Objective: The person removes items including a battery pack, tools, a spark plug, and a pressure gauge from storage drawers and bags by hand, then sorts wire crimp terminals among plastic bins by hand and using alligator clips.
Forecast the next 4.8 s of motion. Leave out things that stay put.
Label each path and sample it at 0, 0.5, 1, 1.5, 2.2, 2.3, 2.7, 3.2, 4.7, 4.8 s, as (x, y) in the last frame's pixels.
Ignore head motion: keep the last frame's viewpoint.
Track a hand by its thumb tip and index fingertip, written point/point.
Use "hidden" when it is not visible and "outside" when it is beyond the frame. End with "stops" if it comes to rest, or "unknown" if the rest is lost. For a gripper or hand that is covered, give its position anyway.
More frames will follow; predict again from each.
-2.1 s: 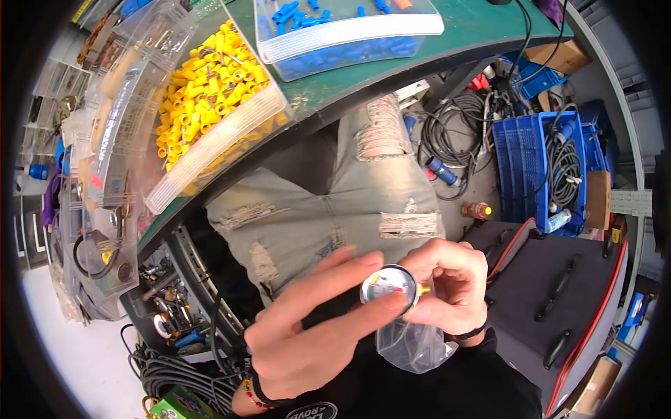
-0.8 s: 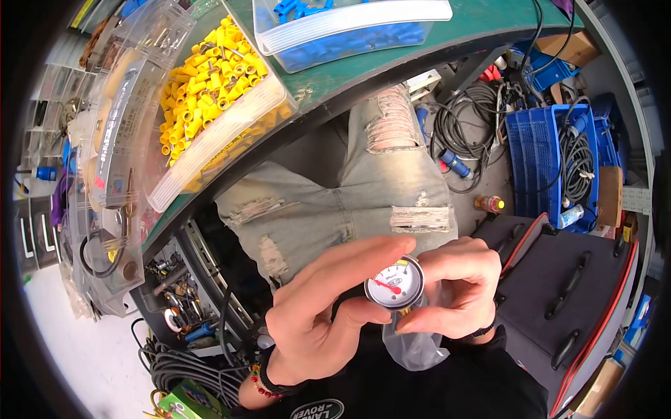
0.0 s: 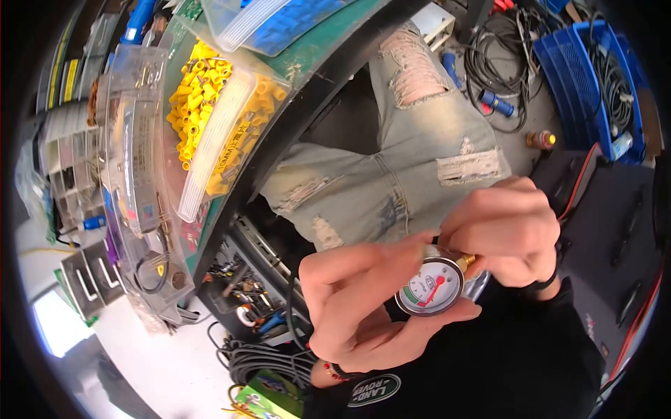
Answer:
round pressure gauge with brass fitting: (430, 284) (463, 276) (461, 275) (447, 249) (434, 249) (445, 256) (460, 265) (478, 275) (484, 239) (502, 227)
clear zip bag: (475, 286) (509, 282) (512, 295) (499, 291) (492, 298) (490, 303) (499, 322) (514, 337) (510, 322) (494, 321)
left hand: (473, 300)/(418, 252) (484, 295)/(465, 267) (487, 299)/(456, 257) (437, 279)/(424, 199) (467, 285)/(402, 213) (458, 266)/(402, 231) (472, 269)/(421, 250) (492, 276)/(436, 258) (467, 291)/(418, 241) (468, 289)/(421, 232)
right hand: (468, 276)/(454, 242) (485, 257)/(478, 228) (485, 245)/(468, 229) (490, 222)/(483, 219) (471, 246)/(450, 205) (472, 260)/(438, 203) (466, 258)/(418, 224) (496, 222)/(410, 231) (539, 213)/(427, 198) (551, 236)/(454, 158)

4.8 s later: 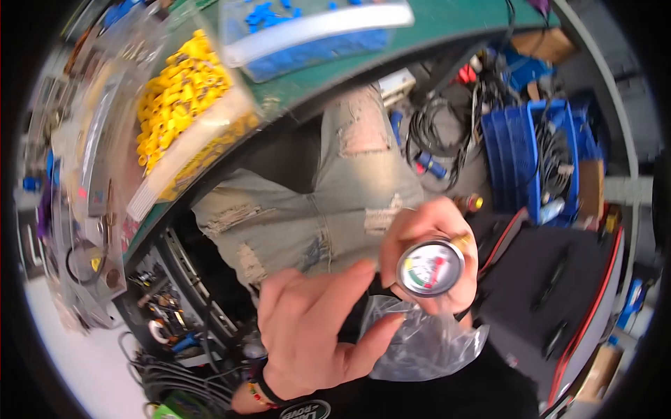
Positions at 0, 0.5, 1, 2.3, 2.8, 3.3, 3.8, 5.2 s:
round pressure gauge with brass fitting: (431, 267) (425, 293) (390, 287) (379, 283) (384, 285) (376, 284) (298, 274) (331, 297)
clear zip bag: (425, 340) (379, 347) (351, 345) (359, 341) (361, 342) (364, 342) (428, 232) (389, 251)
left hand: (397, 318)/(361, 266) (403, 332)/(381, 278) (376, 317)/(366, 277) (361, 303)/(358, 282) (358, 305)/(360, 280) (359, 305)/(360, 276) (279, 274)/(312, 250) (359, 304)/(331, 259)
right hand: (473, 274)/(396, 210) (406, 316)/(446, 266) (359, 335)/(408, 257) (355, 333)/(398, 256) (359, 332)/(400, 263) (355, 319)/(389, 256) (466, 190)/(455, 181) (414, 209)/(401, 205)

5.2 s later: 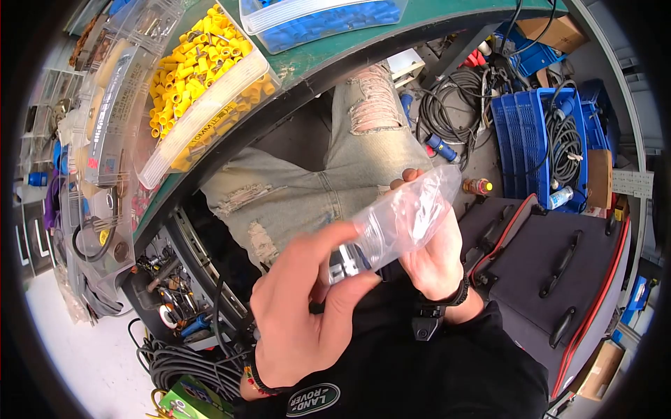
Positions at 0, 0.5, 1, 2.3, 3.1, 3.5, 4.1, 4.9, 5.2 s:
round pressure gauge with brass fitting: (347, 263) (359, 252) (386, 233) (345, 279) (394, 267) (410, 260) (379, 259) (364, 256) (352, 253)
clear zip bag: (404, 220) (403, 220) (396, 233) (320, 268) (395, 221) (432, 198) (392, 164) (371, 177) (366, 155)
left hand: (375, 272)/(348, 222) (359, 261)/(351, 218) (379, 268)/(353, 219) (271, 255)/(248, 244) (352, 261)/(340, 239) (342, 264)/(335, 245) (279, 255)/(282, 233) (348, 256)/(329, 225) (339, 250)/(322, 223)
right hand: (427, 182)/(414, 178) (429, 177)/(410, 175) (431, 176)/(410, 177) (356, 279)/(347, 228) (418, 201)/(408, 191) (494, 166)/(457, 163) (380, 219)/(381, 201) (381, 226)/(385, 206) (371, 235)/(368, 215)

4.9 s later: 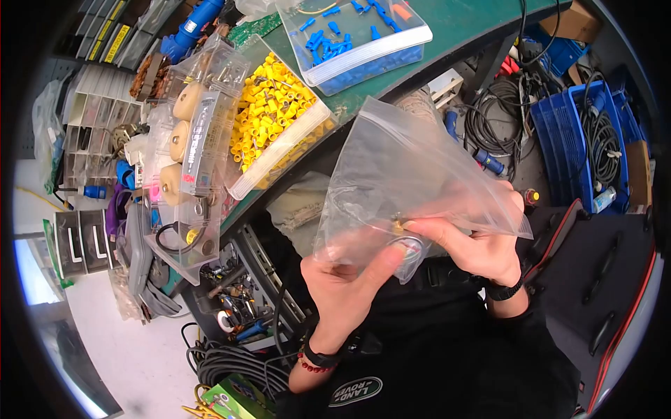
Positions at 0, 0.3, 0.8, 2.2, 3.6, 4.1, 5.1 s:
round pressure gauge with brass fitting: (406, 249) (397, 248) (404, 255) (406, 260) hidden (53, 220) (133, 225)
clear zip bag: (409, 189) (405, 172) (403, 175) (398, 190) (361, 266) (62, 235) (133, 209)
left hand: (394, 252)/(380, 228) (387, 246)/(375, 226) (391, 246)/(380, 220) (359, 249)/(364, 231) (370, 272)/(310, 211) (47, 270)/(55, 231) (119, 188)/(132, 160)
right hand: (417, 224)/(420, 209) (411, 233)/(408, 217) (411, 231)/(413, 222) (419, 229)/(415, 224) (401, 278)/(391, 231) (395, 276)/(369, 236) (377, 271)/(367, 252)

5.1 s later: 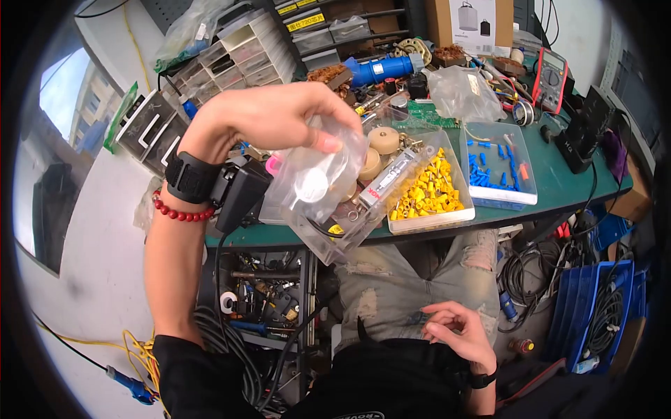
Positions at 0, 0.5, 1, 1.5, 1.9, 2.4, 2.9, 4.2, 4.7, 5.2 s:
round pressure gauge with brass fitting: (311, 185) (340, 208) hidden hidden hidden (339, 206) (335, 205) hidden hidden hidden
clear zip bag: (320, 176) (350, 193) (350, 190) (358, 197) (350, 191) (351, 193) (348, 192) (205, 64) (225, 49) (225, 45)
clear plastic drawer of small parts: (356, 183) (356, 183) (356, 183) (356, 183) (356, 183) (360, 176) (359, 177) (205, 64) (222, 51) (224, 47)
left hand: (330, 155)/(352, 148) (340, 192)/(341, 176) (344, 212)/(342, 171) (349, 220)/(365, 189) (352, 239)/(358, 190) (357, 247)/(314, 166) (355, 237)/(306, 174) (215, 65)/(188, 69) (229, 59)/(205, 63) (233, 51)/(205, 57)
right hand: (429, 327)/(426, 312) (423, 329)/(420, 315) (420, 329)/(416, 319) (421, 329)/(416, 318) (420, 329)/(414, 319) (420, 329)/(414, 319) (420, 328)/(414, 320) (463, 286)/(459, 287) (473, 276)/(471, 275) (474, 277)/(470, 275)

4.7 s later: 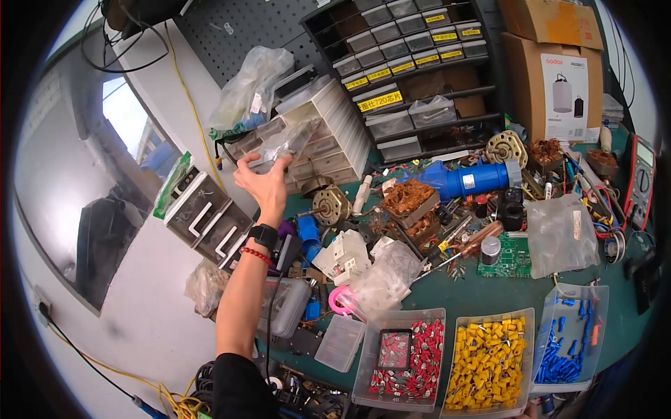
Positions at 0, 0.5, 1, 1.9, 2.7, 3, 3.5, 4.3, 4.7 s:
clear plastic drawer of small parts: (279, 142) (281, 136) (289, 124) (303, 116) stops
left hand: (286, 158)/(257, 158) (290, 147)/(258, 149) (302, 125)/(267, 125) (306, 128)/(292, 117) (405, 252)/(413, 222) (414, 412)/(423, 392) outside (386, 370)/(398, 339) (396, 360)/(393, 342)
right hand: (514, 409)/(513, 406) (515, 409)/(513, 405) (521, 402)/(515, 402) (523, 389)/(517, 392) (515, 407)/(510, 406) (510, 404)/(500, 410) (500, 415)/(496, 417) (504, 413)/(500, 415) (505, 413)/(501, 415)

